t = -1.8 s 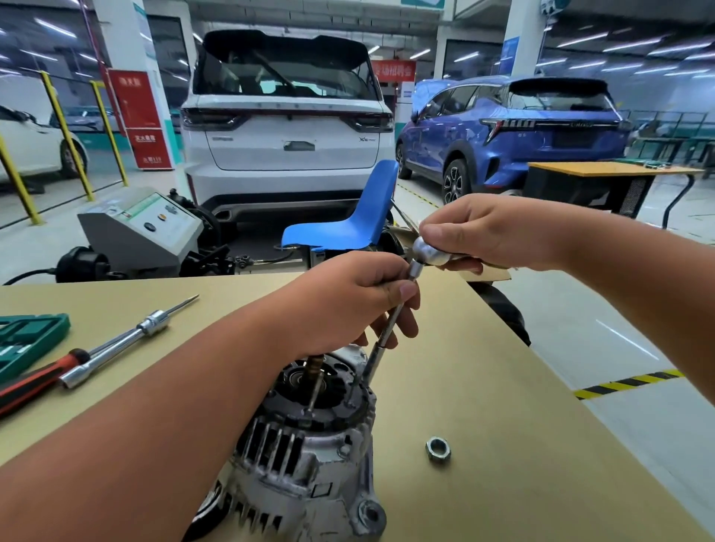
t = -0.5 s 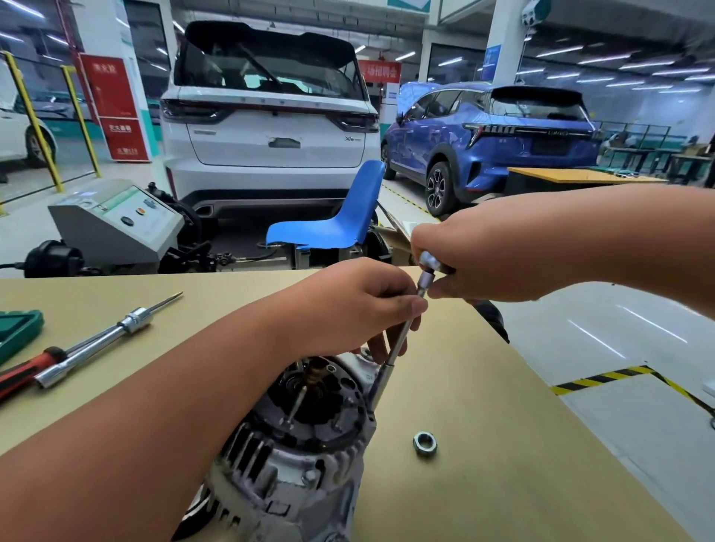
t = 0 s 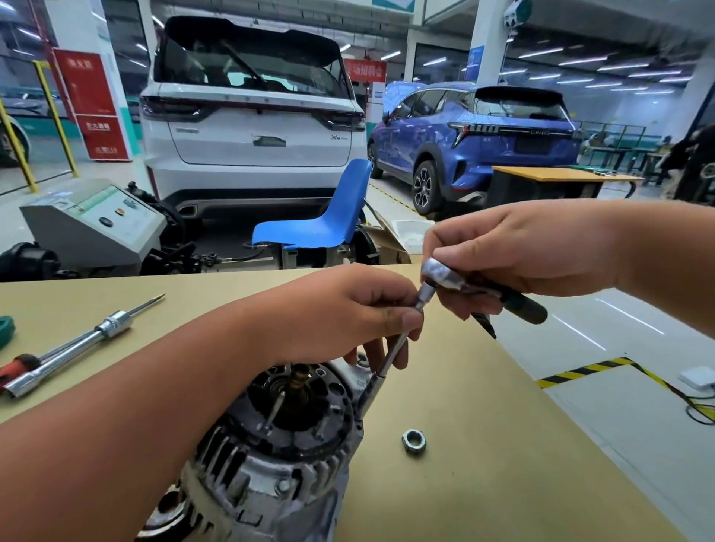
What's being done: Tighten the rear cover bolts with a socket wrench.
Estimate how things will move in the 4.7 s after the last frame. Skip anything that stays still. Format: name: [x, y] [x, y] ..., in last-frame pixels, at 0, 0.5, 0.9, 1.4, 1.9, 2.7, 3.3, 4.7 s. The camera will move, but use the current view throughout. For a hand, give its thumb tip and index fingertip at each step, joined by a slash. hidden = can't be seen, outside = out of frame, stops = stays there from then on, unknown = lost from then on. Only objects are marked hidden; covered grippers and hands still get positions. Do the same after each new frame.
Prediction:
green-handled ratchet wrench: [483, 288] [513, 315] [500, 224] [395, 251] [386, 246] [385, 244] [396, 249] [457, 333]
thin extension bar with socket: [393, 352] [398, 366] [392, 304] [314, 307] [299, 309] [295, 314] [291, 324] [313, 324]
left hand: [415, 314]/[410, 335] [426, 334]/[421, 348] [282, 298]/[284, 283] [272, 374]/[276, 325] [261, 379]/[275, 328] [257, 383]/[272, 338] [252, 396]/[272, 346] [261, 374]/[260, 347]
right hand: [430, 257]/[437, 287] [426, 268]/[434, 294] [432, 256]/[438, 231] [361, 267]/[361, 264] [357, 268]/[358, 269] [365, 272]/[359, 267] [380, 278]/[370, 274] [360, 273]/[380, 288]

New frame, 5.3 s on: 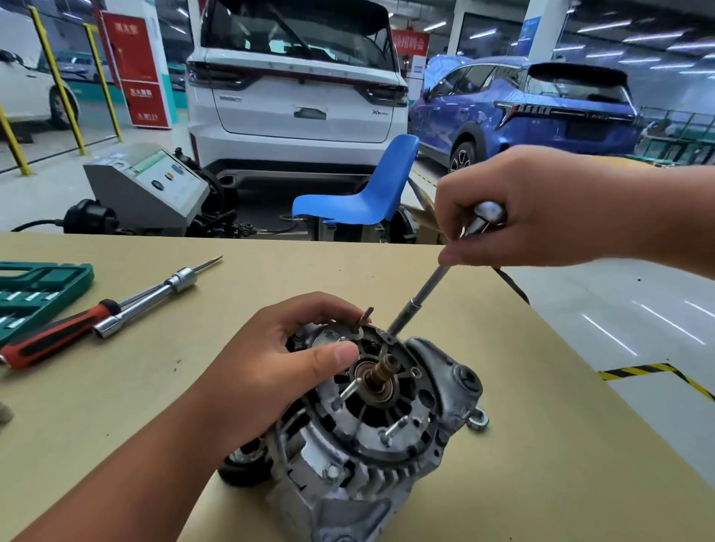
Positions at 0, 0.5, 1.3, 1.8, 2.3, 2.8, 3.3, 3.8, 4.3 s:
green-handled ratchet wrench: [492, 215] [479, 210] [582, 145] [81, 450] [147, 404] [73, 495] [6, 506] stops
thin extension bar with socket: [431, 283] [427, 280] [397, 182] [0, 346] outside [25, 436] outside stops
silver generator (alternator): [363, 430] [366, 427] [352, 445] [352, 445] [352, 445] [352, 445] [352, 445] [344, 391] [353, 341]
left hand: [356, 346]/[363, 315] [363, 336]/[366, 310] [400, 232]/[394, 229] outside outside outside/[3, 472] outside/[256, 329] [356, 417]/[276, 271] [401, 315]/[321, 222]
right hand: [438, 261]/[457, 236] [415, 245]/[433, 235] [428, 102]/[438, 127] outside [91, 309]/[56, 317] [44, 417]/[63, 393] [444, 500]/[499, 377] [345, 375]/[402, 296] [379, 307]/[385, 285]

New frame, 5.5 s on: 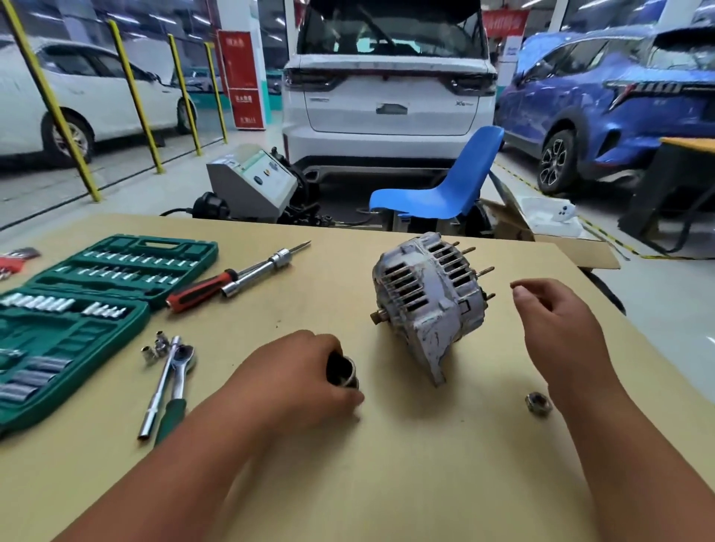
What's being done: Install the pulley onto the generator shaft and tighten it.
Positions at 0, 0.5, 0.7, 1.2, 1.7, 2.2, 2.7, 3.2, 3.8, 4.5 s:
black grooved pulley: [341, 372] [359, 321] [359, 323] [360, 325] [378, 315] stops
steel hex nut: [538, 403] [538, 403] [538, 403] [505, 408] [485, 372] [461, 329] [415, 333] [334, 299] [331, 305] hidden
left hand: [362, 392]/[338, 367] [374, 325]/[362, 305] [363, 326]/[361, 310] [362, 322]/[364, 312] [384, 309]/[373, 296] [347, 319]/[354, 281] [407, 333]/[414, 342] [328, 305]/[346, 291] [333, 298]/[343, 302] [376, 320]/[370, 321]
right hand: [521, 286]/[511, 285] [480, 394]/[484, 361] [495, 404]/[482, 358] [503, 406]/[472, 389] [488, 375]/[478, 367] [453, 342]/[462, 326] [409, 351]/[402, 301] [474, 311]/[462, 297] [503, 290]/[513, 269] [472, 284]/[453, 288]

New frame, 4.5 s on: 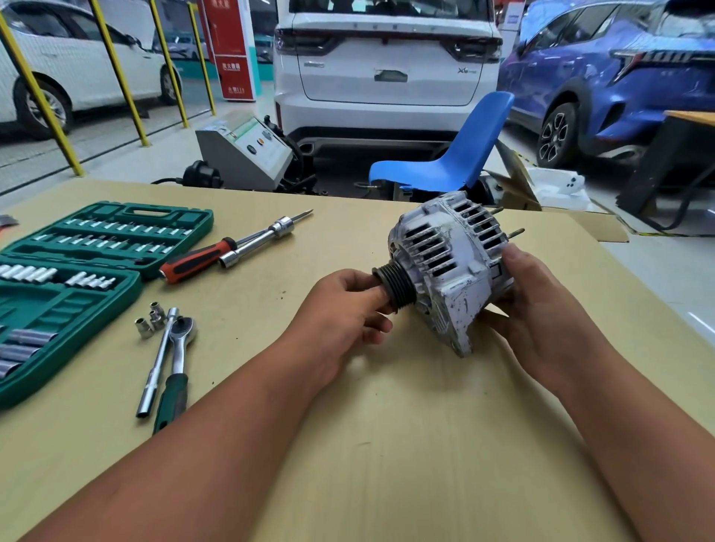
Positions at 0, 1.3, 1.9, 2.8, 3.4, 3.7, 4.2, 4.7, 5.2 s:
silver generator (alternator): [450, 266] [452, 267] [456, 264] [458, 265] [458, 265] [456, 263] [459, 260] [463, 260] [467, 258]
large chrome socket with thick extension: [257, 242] [257, 242] [257, 242] [257, 242] [257, 242] [269, 233] [294, 252] [351, 333] [361, 323]
left hand: [391, 290]/[383, 291] [388, 286]/[383, 295] [385, 283]/[383, 297] [357, 292]/[381, 281] [348, 292]/[371, 283] [259, 236]/[249, 229] [278, 260]/[273, 263] [340, 343]/[322, 361] [346, 331]/[333, 347]
right hand: [500, 249]/[473, 255] [499, 247]/[476, 261] [501, 247]/[482, 260] [507, 249]/[482, 261] [507, 250]/[481, 261] [505, 251]/[480, 262] [505, 246]/[481, 261] [470, 257]/[512, 199] [478, 250]/[506, 204]

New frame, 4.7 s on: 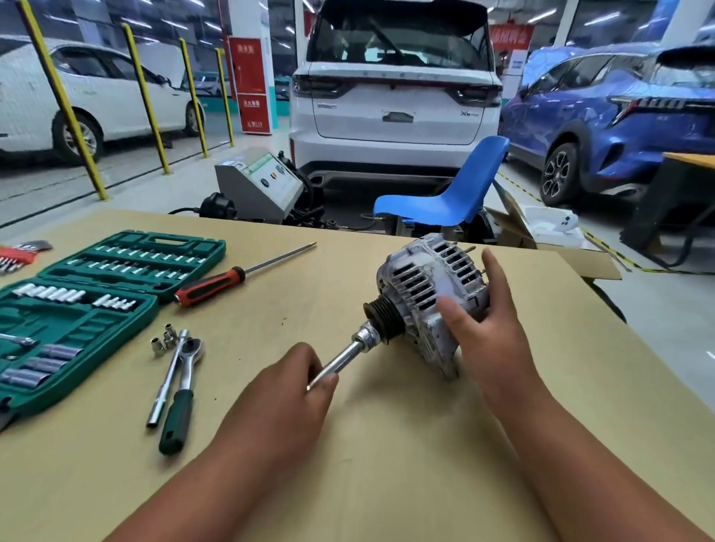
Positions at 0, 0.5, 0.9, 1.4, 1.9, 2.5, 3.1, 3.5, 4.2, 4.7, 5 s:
silver generator (alternator): [432, 297] [438, 296] [452, 297] [457, 310] [462, 308] [459, 307] [455, 292] stops
black grooved pulley: [384, 317] [384, 317] [384, 317] [384, 317] [384, 317] [384, 317] [416, 320] stops
large chrome socket with thick extension: [342, 358] [352, 349] [363, 348] [376, 353] [382, 332] [381, 335] [378, 335] [385, 341] stops
left hand: [331, 367]/[314, 383] [337, 356]/[325, 370] [348, 356]/[334, 369] [362, 366]/[346, 374] [375, 320]/[369, 350] [378, 336]/[370, 339] [369, 340]/[356, 348] [379, 343]/[381, 368] [377, 342]/[375, 376] [377, 335]/[373, 355] [380, 340]/[379, 368]
right hand: [445, 294]/[484, 244] [454, 287]/[481, 248] [475, 293]/[483, 260] [520, 281]/[504, 288] [512, 279]/[498, 283] [507, 281]/[510, 266] [415, 331]/[419, 296] [417, 340]/[421, 295] stops

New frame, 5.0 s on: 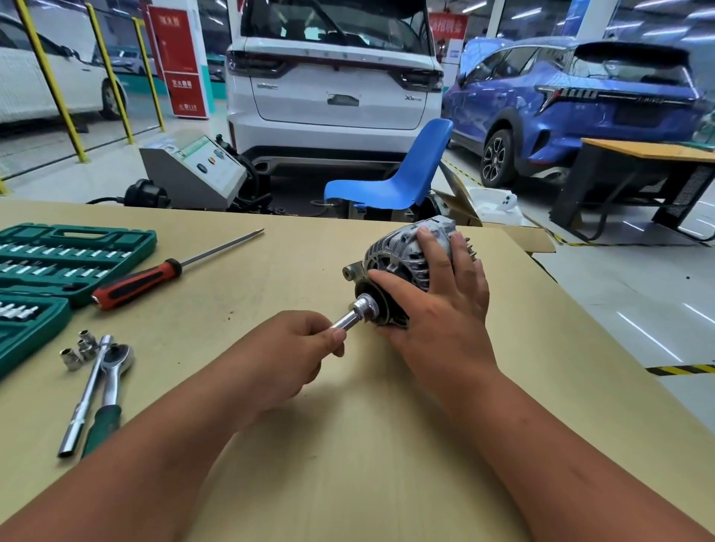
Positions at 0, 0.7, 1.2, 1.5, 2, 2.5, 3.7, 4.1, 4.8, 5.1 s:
large chrome socket with thick extension: [344, 323] [342, 326] [324, 339] [329, 324] [329, 327] [331, 320] [329, 320] [336, 325] [337, 320] [332, 315]
left hand: [337, 327]/[338, 356] [339, 330]/[337, 354] [317, 339]/[320, 350] [321, 327]/[326, 341] [325, 330]/[325, 329] [325, 324]/[320, 315] [334, 336]/[315, 323] [330, 320]/[340, 346] [326, 315]/[330, 342] [327, 322]/[318, 319]

